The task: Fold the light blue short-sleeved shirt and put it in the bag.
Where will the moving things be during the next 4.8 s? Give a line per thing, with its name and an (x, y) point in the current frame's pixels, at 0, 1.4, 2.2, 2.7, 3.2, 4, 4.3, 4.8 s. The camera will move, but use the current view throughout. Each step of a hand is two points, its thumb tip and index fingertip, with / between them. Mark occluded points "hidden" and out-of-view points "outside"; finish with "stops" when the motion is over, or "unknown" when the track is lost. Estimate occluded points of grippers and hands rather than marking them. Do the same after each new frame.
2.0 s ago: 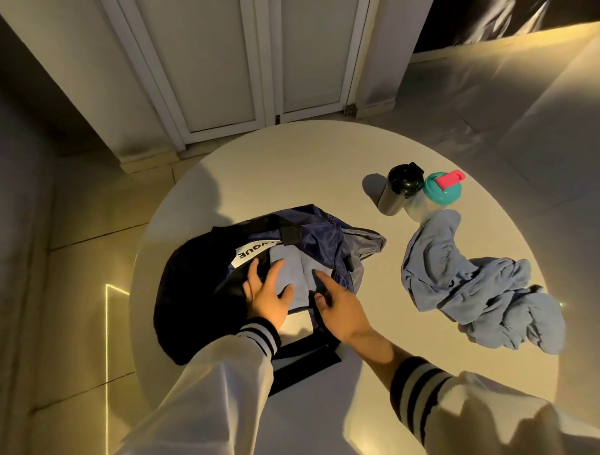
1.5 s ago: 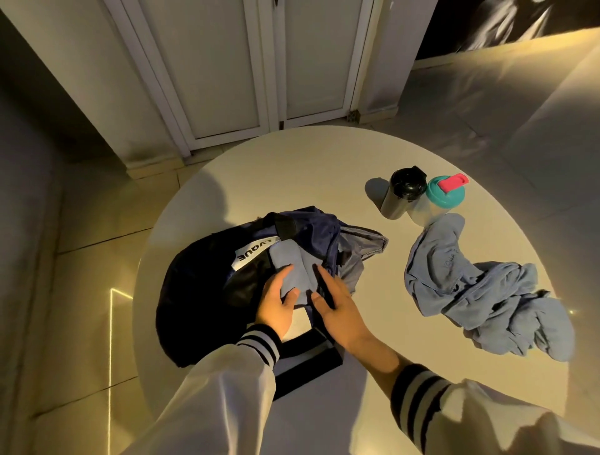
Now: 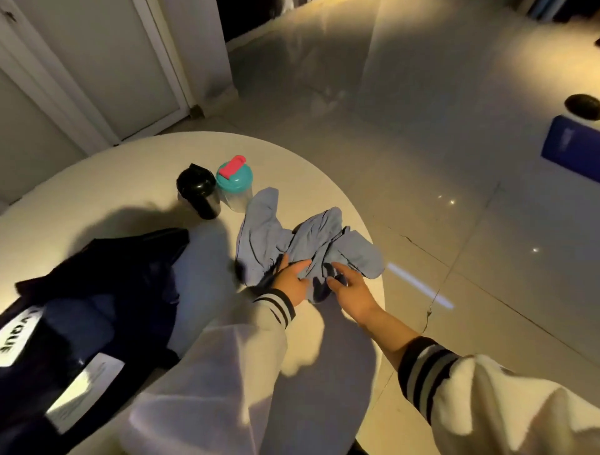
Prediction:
light blue towel-like cloth: (311, 246) (217, 429) (221, 412) outside (226, 447) outside outside outside
left hand: (302, 278)/(307, 260) outside/(178, 435) (218, 453)/(220, 418) outside outside outside outside outside
right hand: (329, 280)/(329, 267) outside (233, 425)/(227, 406) outside outside outside/(220, 450) outside outside

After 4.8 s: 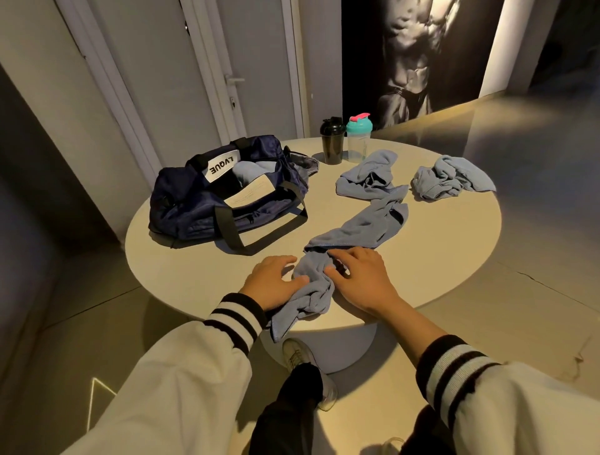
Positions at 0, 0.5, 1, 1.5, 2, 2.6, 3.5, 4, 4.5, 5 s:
light blue towel-like cloth: (330, 250) (340, 252) (339, 261) (327, 257) (322, 252) (318, 261) (309, 254) (301, 262) (301, 256) (295, 259)
left hand: (308, 276)/(298, 258) (327, 268)/(329, 242) (330, 266)/(337, 248) (289, 261)/(283, 260) (260, 252)/(266, 234) (269, 287)/(281, 263) (268, 270)/(272, 236) (242, 261)/(224, 244) (252, 269)/(259, 238) (282, 279)/(277, 261)
right hand: (327, 263)/(329, 249) (346, 247)/(343, 230) (346, 246)/(343, 231) (335, 257)/(351, 232) (331, 265)/(337, 250) (340, 267)/(349, 238) (290, 268)/(299, 245) (300, 271)/(303, 260) (290, 273)/(289, 257) (297, 271)/(302, 265)

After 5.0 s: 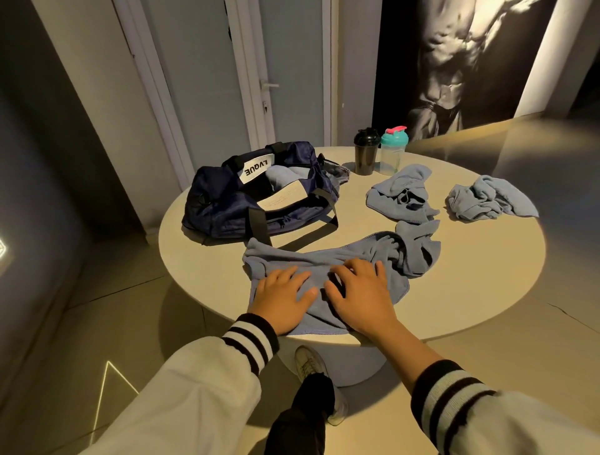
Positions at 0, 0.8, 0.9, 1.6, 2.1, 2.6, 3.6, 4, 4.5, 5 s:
light blue towel-like cloth: (326, 267) (317, 266) (316, 265) (336, 276) (341, 280) (334, 281) (380, 287) (372, 284) (373, 283) (359, 276)
left hand: (312, 286)/(307, 268) (363, 279)/(363, 269) (365, 279)/(364, 286) (403, 282)/(396, 292) (393, 277)/(404, 283) (404, 284)/(392, 246) (376, 276)/(382, 267) (358, 279)/(347, 259) (369, 292)/(367, 274) (417, 277)/(418, 261)
right hand: (329, 280)/(333, 274) (393, 269)/(386, 258) (398, 272)/(395, 259) (438, 242)/(433, 223) (418, 270)/(421, 263) (420, 271)/(407, 257) (420, 291)/(406, 284) (411, 283)/(410, 277) (414, 296)/(399, 283) (469, 279)/(471, 260)

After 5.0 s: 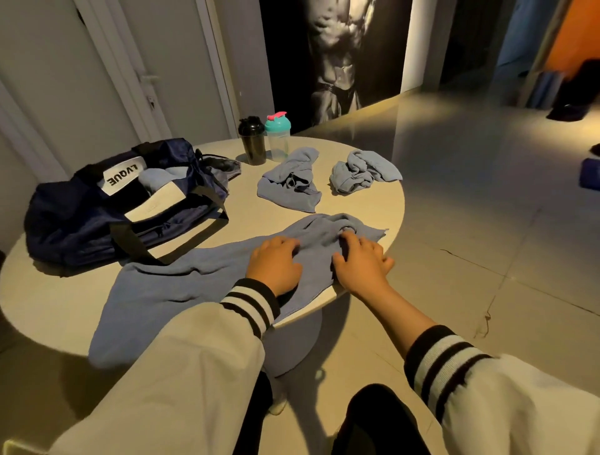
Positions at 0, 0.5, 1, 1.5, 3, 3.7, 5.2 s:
light blue towel-like cloth: (242, 272) (236, 272) (235, 272) (228, 275) (239, 268) (249, 263) (242, 274)
left hand: (296, 260)/(297, 244) (319, 260)/(324, 251) (307, 250)/(297, 231) (325, 259)/(325, 263) (349, 257)/(346, 261) (360, 246)/(348, 231) (237, 222)/(251, 222)
right hand: (340, 251)/(341, 233) (326, 226)/(322, 230) (343, 237)/(334, 219) (340, 247)/(336, 241) (366, 233)/(357, 222) (382, 258)/(373, 251) (284, 234)/(269, 215)

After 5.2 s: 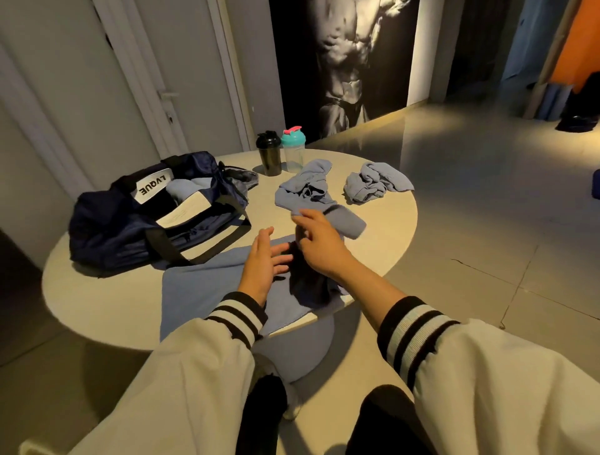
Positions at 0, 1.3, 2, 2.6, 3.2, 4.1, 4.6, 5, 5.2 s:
light blue towel-like cloth: (267, 277) (296, 264) (294, 256) (288, 258) (290, 263) (282, 263) (281, 267) (273, 268) (270, 270)
left hand: (264, 228)/(275, 229) (255, 267)/(256, 260) (263, 286)/(254, 264) (230, 272)/(237, 261) (234, 286)/(239, 278) (237, 297)/(242, 289) (231, 306)/(224, 303) (235, 304)/(242, 290) (245, 303)/(248, 285)
right hand: (307, 239)/(292, 222) (300, 264)/(299, 262) (286, 272)/(285, 261) (271, 289)/(253, 276) (270, 290)/(262, 283) (259, 291)/(252, 289) (257, 304)/(251, 301) (255, 306)/(249, 302) (264, 302)/(255, 295)

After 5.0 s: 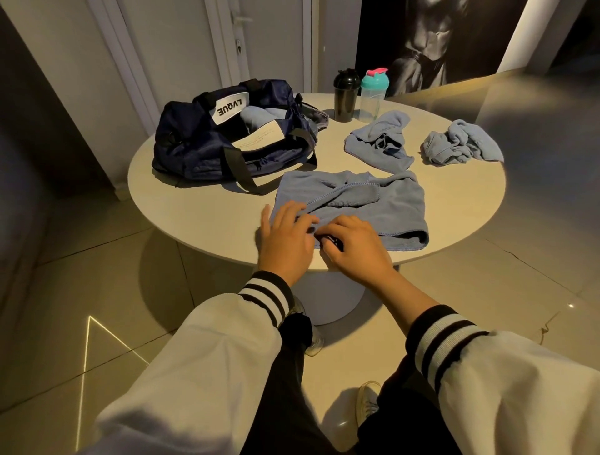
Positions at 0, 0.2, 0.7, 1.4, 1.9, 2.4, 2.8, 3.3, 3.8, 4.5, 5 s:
light blue towel-like cloth: (349, 206) (345, 208) (343, 207) (348, 211) (353, 214) (352, 220) (349, 219) (367, 226) stops
left hand: (305, 233)/(313, 221) (314, 234)/(319, 218) (356, 235)/(359, 227) (371, 243)/(375, 241) (334, 215)/(336, 210) (306, 209)/(299, 186) (288, 201)/(285, 181) (302, 198)/(307, 190) (291, 194)/(289, 186) (297, 200)/(297, 189) (307, 207)/(309, 201)
right hand: (325, 238)/(318, 234) (334, 237)/(325, 228) (406, 241)/(393, 229) (402, 229)/(396, 234) (359, 204)/(360, 193) (356, 215)/(358, 204) (317, 204)/(318, 193) (337, 220)/(342, 213) (305, 208)/(307, 192) (304, 206)/(310, 193) (313, 219)/(316, 208)

